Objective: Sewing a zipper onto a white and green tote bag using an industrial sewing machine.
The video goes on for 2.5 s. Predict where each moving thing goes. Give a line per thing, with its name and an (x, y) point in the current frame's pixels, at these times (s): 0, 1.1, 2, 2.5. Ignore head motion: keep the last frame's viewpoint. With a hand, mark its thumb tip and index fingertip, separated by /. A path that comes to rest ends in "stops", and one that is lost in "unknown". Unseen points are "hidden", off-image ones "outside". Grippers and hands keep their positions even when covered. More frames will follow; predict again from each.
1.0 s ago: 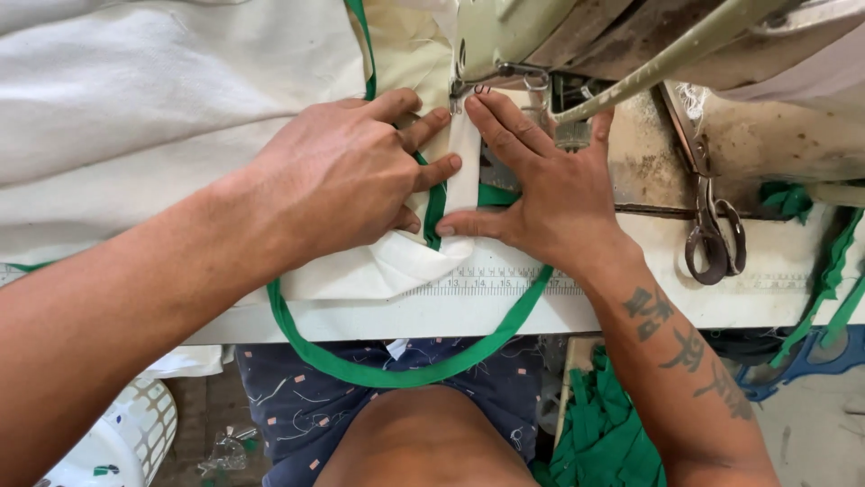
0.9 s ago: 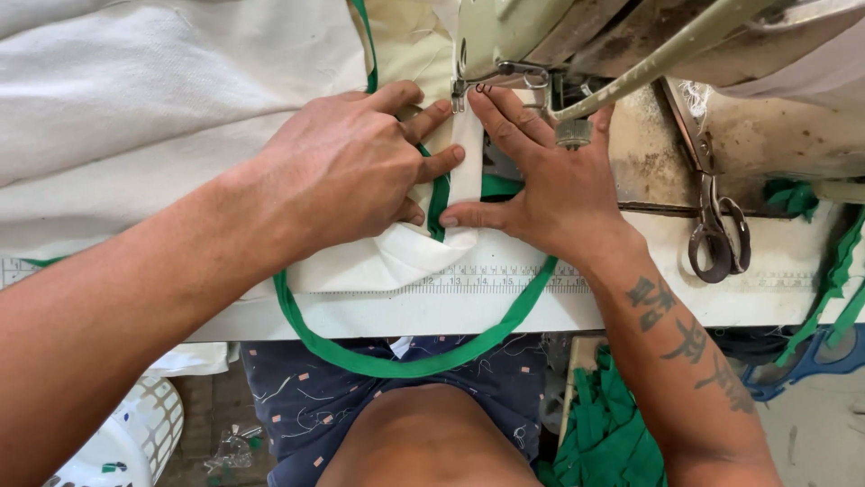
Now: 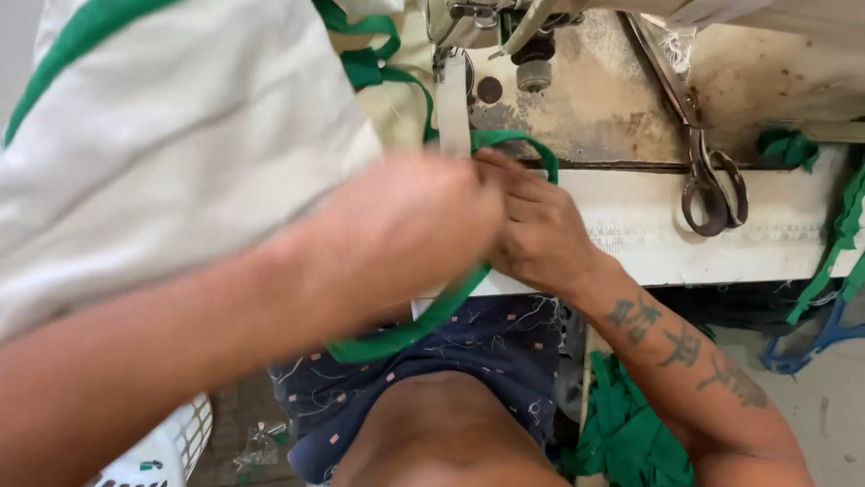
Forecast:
white tote bag with green trim and handles: (223, 156) (225, 135) (216, 79) (217, 78)
left hand: (461, 231)/(458, 229) (410, 213)/(428, 155) (414, 120)/(422, 114) (447, 140)/(434, 0)
right hand: (455, 222)/(443, 196) (441, 208)/(439, 143) (443, 174)/(435, 114) (781, 138)/(825, 110)

